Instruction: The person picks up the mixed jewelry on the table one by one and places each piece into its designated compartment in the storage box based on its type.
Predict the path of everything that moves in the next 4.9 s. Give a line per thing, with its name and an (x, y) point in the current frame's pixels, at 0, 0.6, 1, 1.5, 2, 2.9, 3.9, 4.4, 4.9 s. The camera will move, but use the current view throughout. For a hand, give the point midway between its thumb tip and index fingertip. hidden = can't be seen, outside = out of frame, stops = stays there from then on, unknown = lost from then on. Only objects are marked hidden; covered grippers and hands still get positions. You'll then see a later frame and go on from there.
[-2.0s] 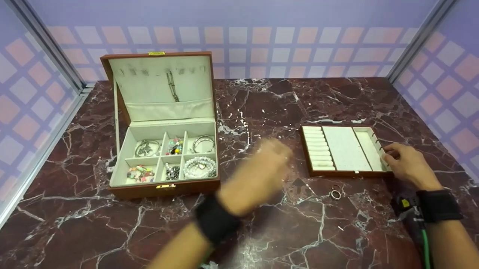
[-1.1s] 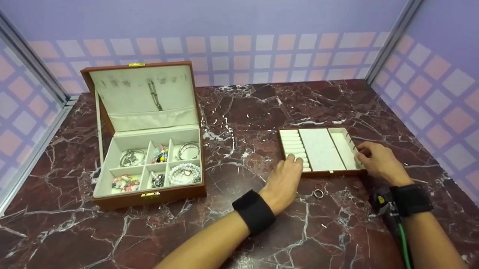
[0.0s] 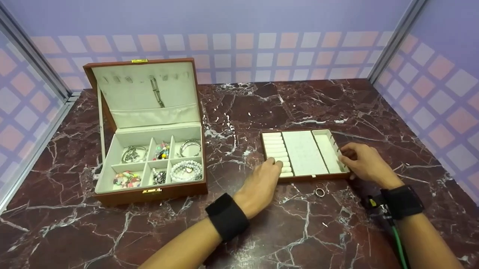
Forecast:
brown jewelry tray with cream lining: (305, 154) (289, 158) (282, 160) (280, 160) stops
silver ring with stone: (320, 192) (320, 192) (320, 192) (320, 192) hidden hidden (252, 178) stops
left hand: (273, 172) (256, 178) (247, 180) (243, 180) unknown
right hand: (335, 152) (320, 156) (314, 157) (318, 165) (314, 198) (271, 184) (251, 176) stops

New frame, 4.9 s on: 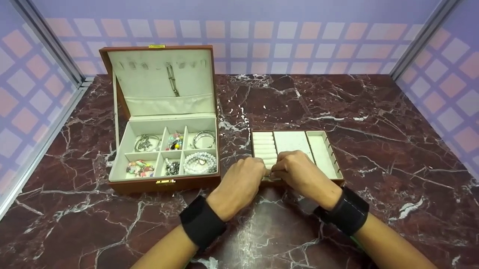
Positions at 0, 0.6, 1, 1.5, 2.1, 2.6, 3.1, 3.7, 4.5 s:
left hand: (263, 171) (259, 173) (260, 174) (260, 173) (257, 173) (263, 175) (260, 177) (258, 176) (255, 177)
right hand: (268, 171) (268, 172) (268, 172) (269, 176) (272, 178) (299, 173) (332, 188) (337, 191) (300, 177)

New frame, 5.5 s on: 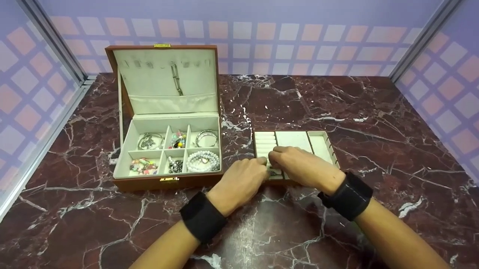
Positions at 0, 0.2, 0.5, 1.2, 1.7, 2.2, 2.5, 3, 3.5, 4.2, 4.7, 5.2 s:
left hand: (258, 173) (258, 174) (256, 174) (254, 175) (253, 176) (256, 174) (256, 176) (257, 176) (258, 177) (251, 157) (165, 117) (125, 136)
right hand: (271, 165) (273, 165) (270, 162) (268, 162) (264, 162) (268, 161) (267, 163) (268, 161) (267, 163) (273, 158) (309, 135) (325, 142)

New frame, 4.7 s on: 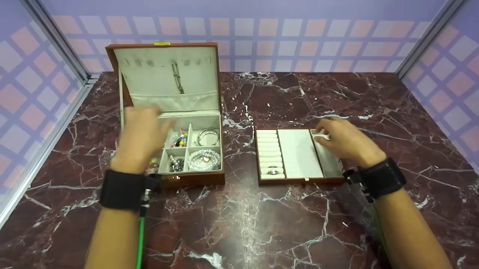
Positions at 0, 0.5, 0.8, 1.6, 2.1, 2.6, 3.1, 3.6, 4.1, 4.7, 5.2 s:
brown jewelry box with hinged lid: (170, 127) (170, 127) (170, 127) (170, 127) (170, 127) (173, 127) (189, 126) (208, 127) (223, 129) (243, 129) (263, 129)
brown jewelry tray with cream lining: (299, 155) (299, 155) (300, 154) (301, 147) (305, 135) (299, 130) (296, 130) (292, 129) (282, 133) (273, 134) (266, 136)
left hand: (166, 115) (127, 135) (125, 143) (120, 143) (120, 143) (120, 144) (136, 143) (155, 142) (171, 145) (192, 144) (210, 146)
right hand: (311, 133) (328, 141) (329, 143) (331, 130) (335, 121) (332, 115) (329, 115) (326, 116) (317, 118) (309, 118) (305, 119)

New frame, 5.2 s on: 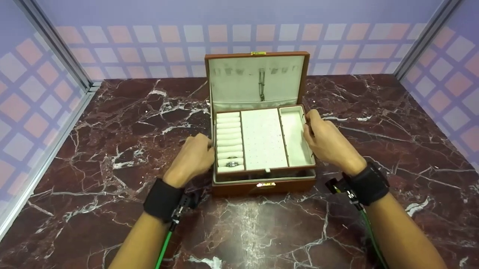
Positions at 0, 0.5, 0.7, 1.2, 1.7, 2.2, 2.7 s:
brown jewelry tray with cream lining: (264, 140) (264, 147) (263, 147) (265, 150) stops
left hand: (208, 151) (208, 150) (207, 149) (207, 149) (212, 142) (206, 96) unknown
right hand: (302, 122) (299, 128) (300, 129) (298, 134) (301, 139) (303, 99) unknown

